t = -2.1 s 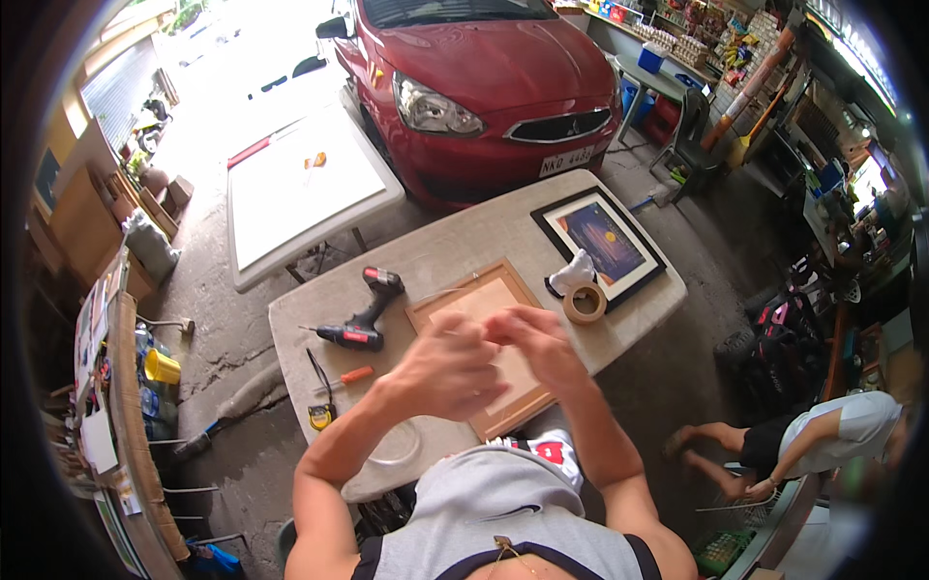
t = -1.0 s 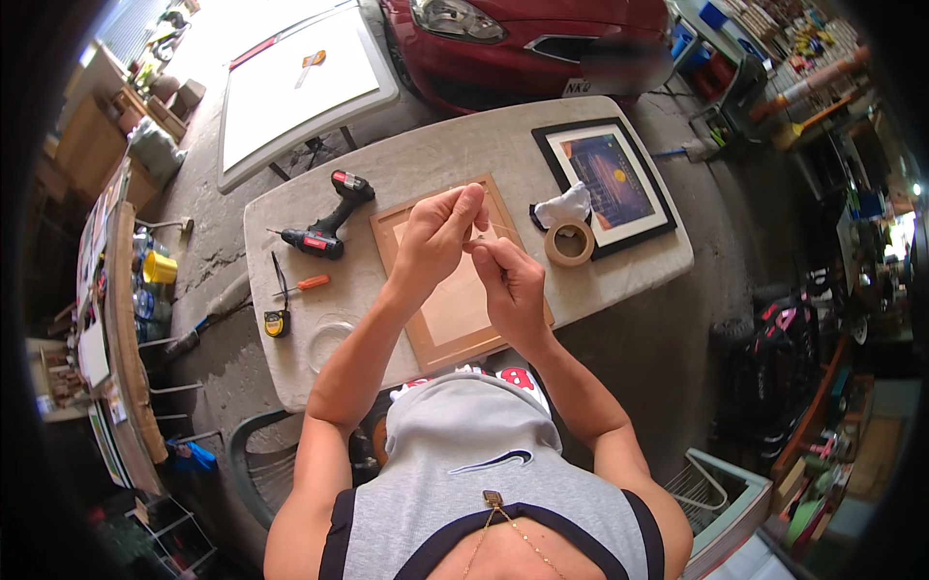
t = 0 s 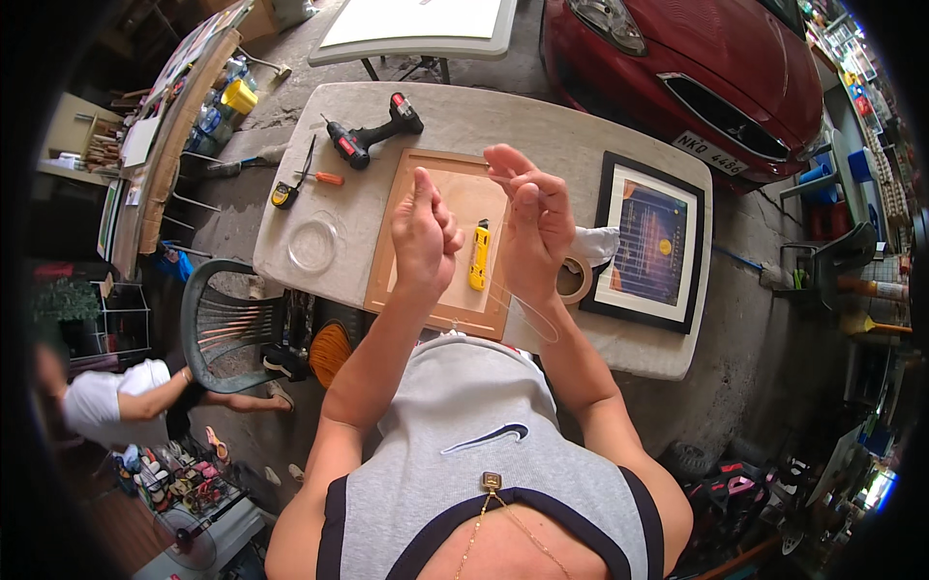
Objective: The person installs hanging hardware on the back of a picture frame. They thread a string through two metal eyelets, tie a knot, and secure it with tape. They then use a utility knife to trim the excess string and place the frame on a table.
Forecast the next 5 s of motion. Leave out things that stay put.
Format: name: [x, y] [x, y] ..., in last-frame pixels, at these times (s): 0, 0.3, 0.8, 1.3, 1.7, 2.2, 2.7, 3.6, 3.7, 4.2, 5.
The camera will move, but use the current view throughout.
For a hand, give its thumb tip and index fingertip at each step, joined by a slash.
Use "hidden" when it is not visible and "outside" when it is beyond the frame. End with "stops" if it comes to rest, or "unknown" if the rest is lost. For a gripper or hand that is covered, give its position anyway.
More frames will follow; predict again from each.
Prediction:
yellow utility knife: [479, 255] [478, 246] [478, 240] [343, 210] [351, 206] stops
length of clear nylon string: [525, 307] [499, 240] [488, 301] [411, 311] [375, 209] [397, 243] [440, 289] [493, 191] stops
left hand: [415, 169]/[431, 205] [481, 215]/[488, 240] [478, 262]/[465, 240] [384, 201]/[373, 178] [372, 216]/[374, 201] [383, 243]/[397, 237] [437, 279]/[445, 250] [489, 183]/[489, 180] [488, 185]/[486, 180] [488, 177]/[491, 174] [484, 175]/[491, 172]
right hand: [527, 187]/[514, 177] [543, 196]/[530, 190] [570, 220]/[556, 220] [460, 194]/[451, 200] [392, 195]/[387, 198] [396, 248]/[389, 250] [445, 292]/[434, 297] [490, 196]/[487, 205] [490, 197]/[486, 206] [490, 192]/[485, 202] [494, 186]/[489, 193]

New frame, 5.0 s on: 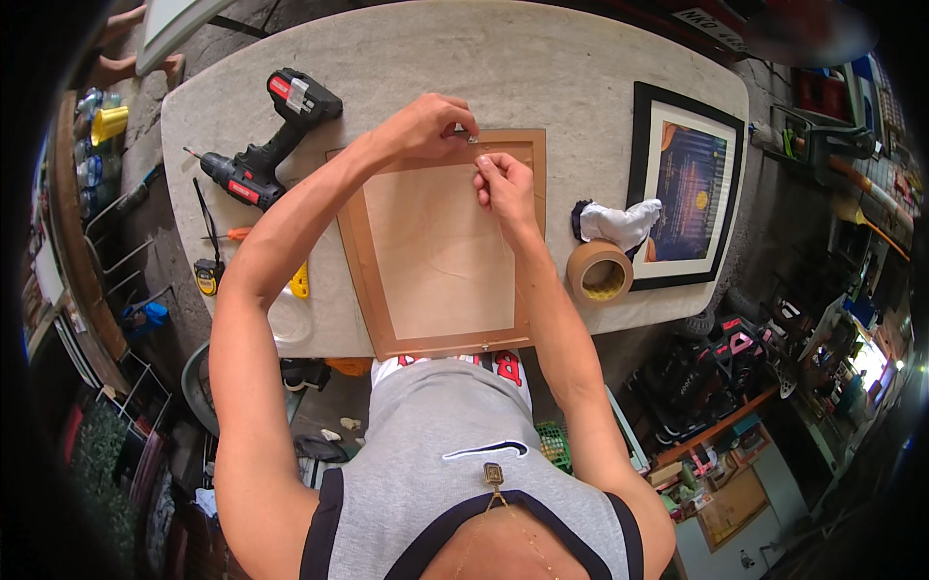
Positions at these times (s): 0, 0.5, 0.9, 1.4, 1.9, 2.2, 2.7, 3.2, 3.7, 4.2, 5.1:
length of clear nylon string: [476, 157] [474, 151] [473, 152] [484, 189] [471, 227] [470, 217] [477, 226] [483, 235] [479, 224] [473, 229] [493, 335]
left hand: [462, 143]/[472, 135] [461, 144]/[475, 137] [454, 111]/[459, 109] [468, 272]/[467, 265] [460, 278]/[465, 278] [458, 262]/[463, 258] [464, 300]/[462, 293] [466, 298]/[462, 291] [475, 282]/[462, 269] [460, 283]/[442, 272] [454, 339]/[464, 262]
right hand: [481, 157]/[475, 165] [475, 150]/[470, 160] [475, 159]/[467, 167] [478, 229]/[469, 236] [482, 261]/[467, 256] [469, 260]/[460, 256] [480, 265]/[473, 256] [481, 273]/[474, 263] [478, 267]/[470, 259] [488, 272]/[479, 265] [519, 380]/[518, 390]

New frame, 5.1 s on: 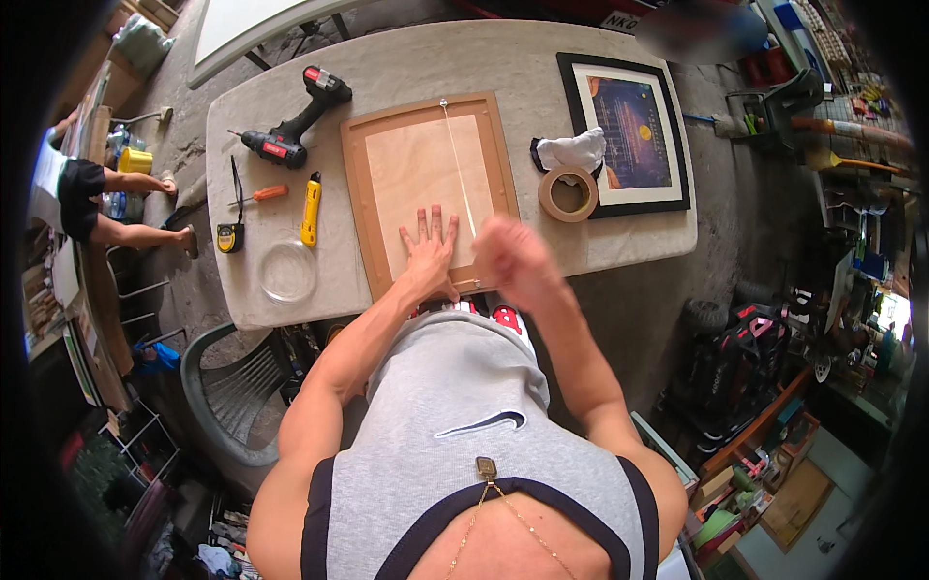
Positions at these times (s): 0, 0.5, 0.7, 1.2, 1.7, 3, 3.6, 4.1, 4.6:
length of clear nylon string: [462, 181] [468, 229] [465, 254] [468, 193] [461, 193] [478, 186] [479, 197] [483, 226] [490, 247]
left hand: [452, 299]/[452, 216] [449, 290]/[452, 207] [446, 285]/[453, 202] [479, 240]/[480, 241] [473, 261]/[480, 264] [495, 299]/[490, 294] [495, 315]/[492, 315] [482, 307]/[487, 308] [416, 321]/[428, 338]
right hand: [493, 228]/[498, 255] [477, 276]/[482, 296] [470, 277]/[472, 291] [472, 265]/[467, 274] [472, 272]/[474, 283] [488, 229]/[478, 247] [484, 246]/[481, 270] [490, 288]/[497, 296] [517, 367]/[535, 365]

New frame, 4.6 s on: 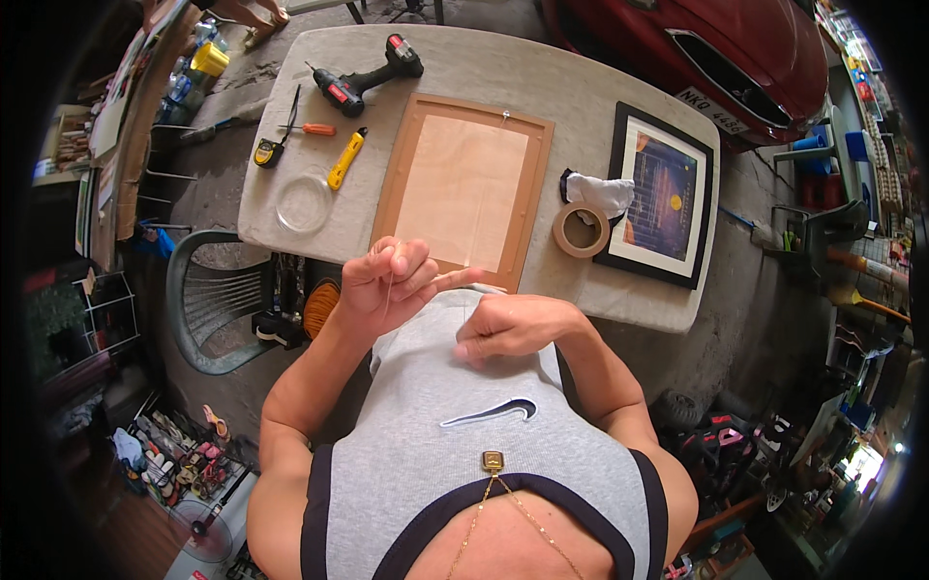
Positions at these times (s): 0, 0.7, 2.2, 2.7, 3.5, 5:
length of clear nylon string: [479, 225] [491, 216] [453, 238] [465, 238] [445, 234] [437, 228]
left hand: [385, 255]/[389, 275] [454, 348]/[449, 350] [425, 334]/[431, 332] [429, 337]/[430, 344] [407, 318]/[419, 320] [393, 314]/[403, 319]
right hand: [465, 351]/[484, 361] [474, 234]/[471, 271] [454, 341]/[462, 358] [472, 280]/[467, 311] [444, 351]/[457, 369] [415, 339]/[435, 373]

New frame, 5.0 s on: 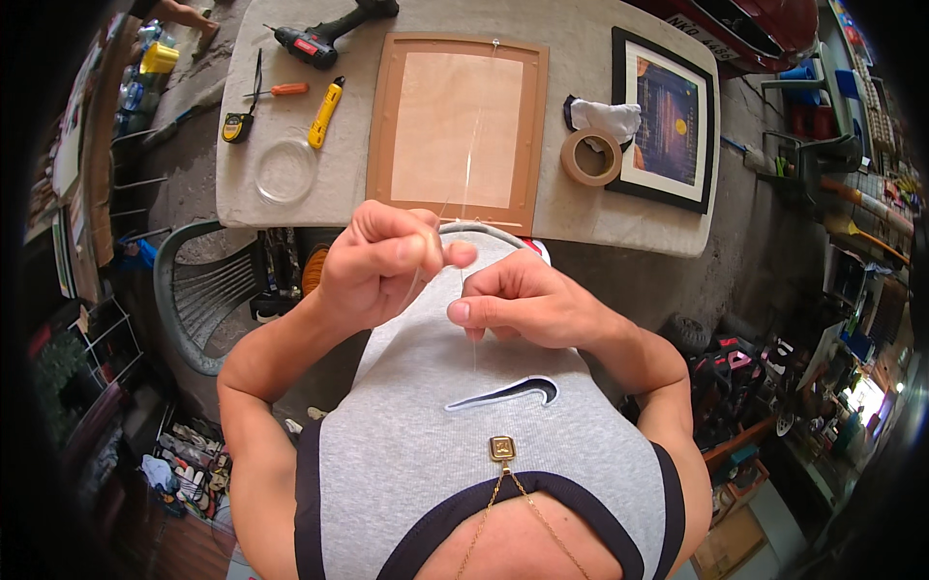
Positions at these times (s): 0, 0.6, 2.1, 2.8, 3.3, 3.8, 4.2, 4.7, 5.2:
length of clear nylon string: [469, 167] [485, 167] [475, 191] [482, 215] [480, 216] [479, 217] [458, 204] [463, 149] [497, 140]
left hand: [434, 278]/[448, 282] [452, 304]/[456, 308] [470, 216]/[464, 221] [479, 226]/[468, 224] [479, 227]/[470, 223] [478, 226]/[469, 222] [450, 196]/[447, 195] [481, 217]/[472, 220] [481, 218]/[474, 221]
right hand: [459, 301]/[483, 335] [485, 258]/[490, 302] [486, 206]/[483, 203] [496, 209]/[489, 206] [491, 214]/[486, 212] [487, 217]/[482, 214] [471, 213]/[468, 216] [469, 177]/[466, 188] [506, 183]/[507, 178]

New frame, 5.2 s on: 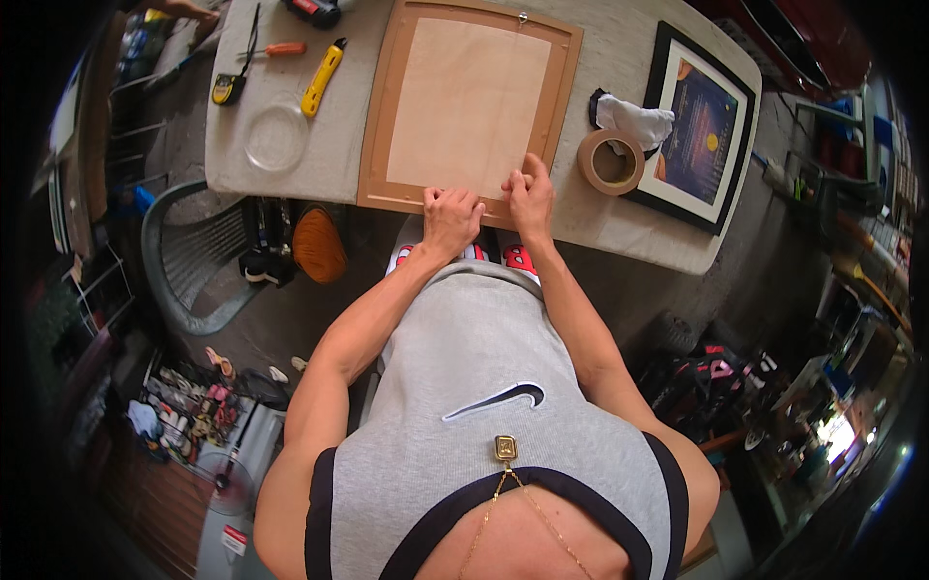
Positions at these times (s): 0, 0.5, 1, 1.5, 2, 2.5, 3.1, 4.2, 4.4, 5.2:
length of clear nylon string: [511, 123] [485, 189] [478, 190] [489, 217] [499, 180] [495, 172] [491, 165] [483, 212] [483, 211] [482, 192]
right hand: [514, 172]/[516, 165] [486, 191]/[485, 198] [482, 201]/[480, 195] [504, 235]/[499, 234] [517, 162]/[511, 165] [507, 139]/[502, 142] [505, 126]/[499, 130] [494, 217]/[497, 212] [488, 215]/[493, 210] [493, 187]/[501, 189]

